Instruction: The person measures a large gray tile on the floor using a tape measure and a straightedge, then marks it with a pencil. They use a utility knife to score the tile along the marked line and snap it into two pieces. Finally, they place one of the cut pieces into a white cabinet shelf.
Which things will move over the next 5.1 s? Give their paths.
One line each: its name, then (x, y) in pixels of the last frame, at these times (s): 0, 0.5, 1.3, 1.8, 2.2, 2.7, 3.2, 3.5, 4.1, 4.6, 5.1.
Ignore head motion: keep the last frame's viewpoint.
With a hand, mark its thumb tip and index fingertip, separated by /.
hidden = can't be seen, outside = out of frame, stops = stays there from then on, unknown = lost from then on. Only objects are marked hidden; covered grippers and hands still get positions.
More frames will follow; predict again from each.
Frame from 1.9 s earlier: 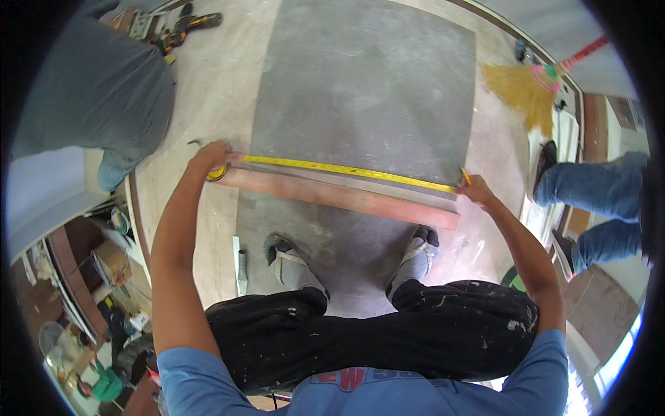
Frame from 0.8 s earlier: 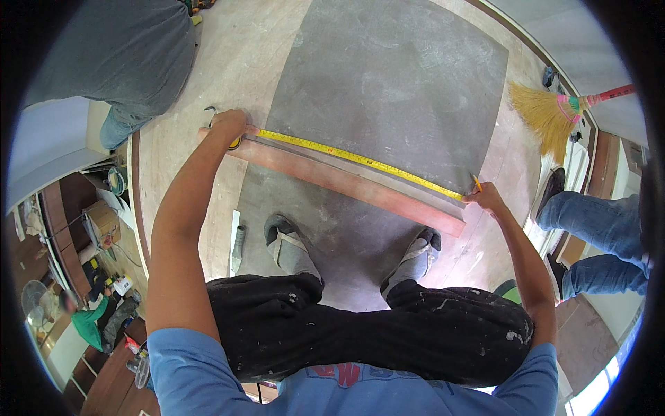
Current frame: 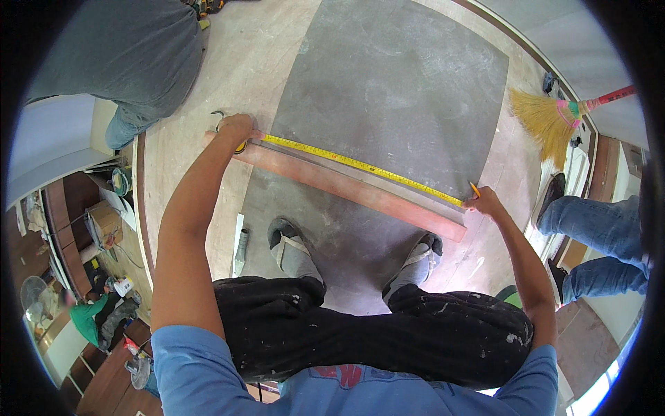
orange pencil: (475, 189) (477, 191) (474, 190) (471, 189) (467, 187) (456, 181) (461, 184) (463, 186) (467, 191) (475, 193) (476, 193)
left hand: (262, 140)/(245, 130) (265, 139)/(248, 129) (262, 140)/(246, 131) (248, 137)/(238, 130) (247, 136)/(239, 129) (230, 134)/(226, 127) (245, 128)/(243, 128) (249, 134)/(247, 130) (250, 139)/(238, 131) (259, 137)/(244, 130) (257, 138)/(243, 131)
right hand: (463, 206)/(470, 205) (465, 206)/(472, 206) (462, 206)/(470, 205) (457, 206)/(468, 202) (454, 205)/(464, 202) (447, 200)/(454, 189) (450, 203)/(453, 195) (450, 206)/(455, 196) (453, 205)/(461, 198) (461, 208)/(469, 201) (461, 201)/(468, 200)

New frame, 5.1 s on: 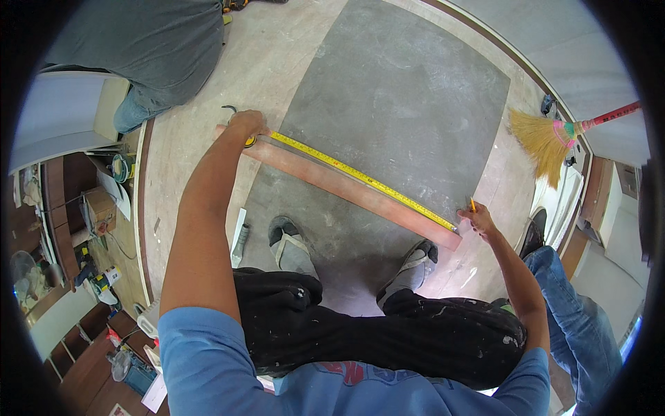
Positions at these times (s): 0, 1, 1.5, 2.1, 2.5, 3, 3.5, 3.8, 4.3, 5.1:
yellow tape measure: (355, 174) (364, 179) (362, 179) (364, 179) (364, 169) (368, 171) (358, 170) (361, 170) (358, 168) (355, 167)
orange pencil: (473, 206) (465, 212) (459, 217) (454, 217) (468, 202) (470, 207) (461, 207) (468, 207) stops
left hand: (268, 136)/(254, 128) (260, 132)/(245, 124) (260, 134)/(246, 127) (261, 132)/(246, 127) (259, 131)/(243, 129) (261, 130)/(246, 126) (253, 130)/(239, 117) (261, 131)/(244, 119) (266, 134)/(247, 121) (268, 133)/(250, 120)
right hand: (458, 212)/(465, 213) (453, 229)/(458, 216) (448, 231)/(454, 228) (449, 227)/(451, 222) (453, 213)/(459, 213) (454, 216)/(461, 214) (447, 221)/(455, 218) (454, 220)/(463, 219) stops

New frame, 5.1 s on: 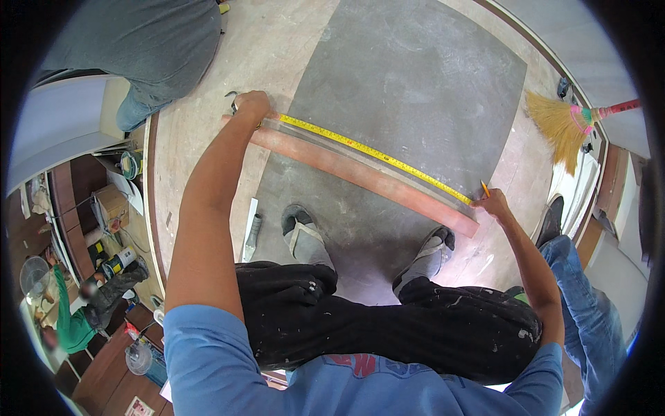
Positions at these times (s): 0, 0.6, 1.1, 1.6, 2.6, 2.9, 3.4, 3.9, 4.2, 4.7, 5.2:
yellow tape measure: (369, 151) (400, 155) (441, 107) (449, 154) (403, 162) (401, 162) (405, 164) (403, 163) (399, 166) (396, 167) (393, 166)
orange pencil: (485, 189) (495, 198) (513, 122) (519, 178) (484, 194) (484, 197) (480, 192) (483, 191) (479, 192) (476, 192) (487, 173)
left hand: (276, 120)/(257, 107) (316, 130)/(293, 126) (416, 141)/(408, 161) (385, 143)/(359, 150) (331, 136)/(309, 138) (332, 138)/(310, 141) (331, 137)/(310, 140) (331, 137)/(308, 141) (332, 139)/(309, 142) (339, 134)/(312, 132) (336, 135)/(313, 129)
right hand: (473, 206)/(484, 204) (484, 209)/(492, 206) (502, 117)/(504, 128) (506, 175)/(506, 182) (469, 195)/(471, 199) (468, 197)/(471, 200) (473, 192)/(472, 202) (471, 199)/(476, 198) (466, 208)/(469, 198) (464, 209)/(472, 196) (477, 183)/(490, 167)

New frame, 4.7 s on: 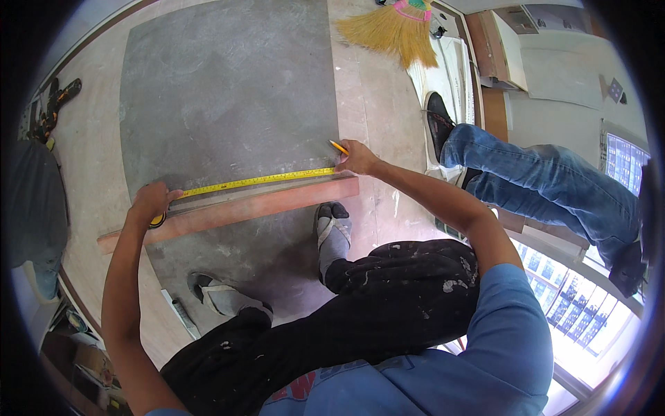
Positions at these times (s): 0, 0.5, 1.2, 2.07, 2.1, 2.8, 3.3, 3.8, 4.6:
yellow tape measure: (247, 182) (246, 182) (221, 192) (222, 192) (220, 193) (197, 195) (219, 189) stops
orange pencil: (340, 148) (332, 127) (216, 168) (236, 168) (230, 167) (208, 174) (218, 155) (295, 186) (265, 161)
left hand: (182, 190)/(164, 204) (182, 193)/(163, 200) (184, 199)/(164, 203) (185, 199)/(165, 204) (186, 200)/(165, 205) (153, 206)/(137, 212) (154, 204)/(137, 206) (151, 206)/(134, 209) (147, 209)/(130, 209)
right hand: (338, 171)/(339, 153) (327, 144)/(332, 120) (220, 180)/(214, 164) (220, 185)/(229, 168) (217, 183)/(226, 166) (205, 199)/(208, 174) (203, 176)/(216, 158) (292, 193)/(285, 184) (249, 165)/(245, 167)

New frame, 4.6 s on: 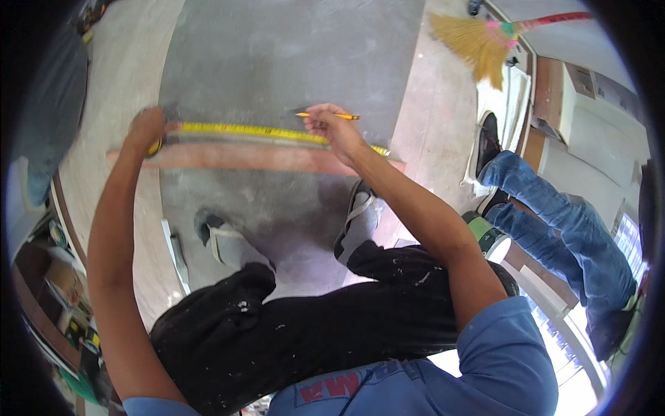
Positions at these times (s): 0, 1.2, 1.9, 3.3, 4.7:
yellow tape measure: (265, 131) (291, 133) (296, 134) (296, 133) (345, 28)
orange pencil: (328, 115) (327, 132) (321, 129) (321, 130) (446, 33)
left hand: (176, 128)/(157, 124) (247, 125)/(221, 123) (272, 131)/(247, 123) (273, 131)/(247, 123) (302, 23)/(262, 37)
right hand: (311, 114)/(306, 114) (303, 130)/(303, 132) (301, 128)/(302, 130) (301, 127)/(302, 130) (427, 23)/(431, 24)

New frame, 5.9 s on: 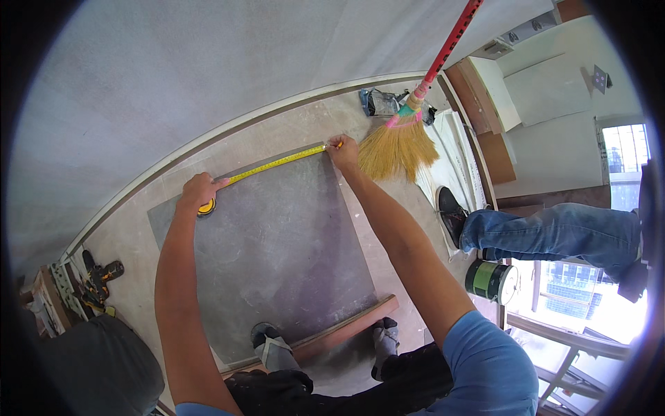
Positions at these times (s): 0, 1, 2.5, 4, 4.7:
yellow tape measure: (265, 166) (265, 162) (245, 170) stops
orange pencil: (338, 145) (335, 143) (262, 159) (262, 159) (277, 162)
right hand: (326, 146)/(331, 143) (325, 146)/(329, 142) (247, 165)/(249, 166) (248, 165)/(250, 166) (269, 164)/(268, 159)

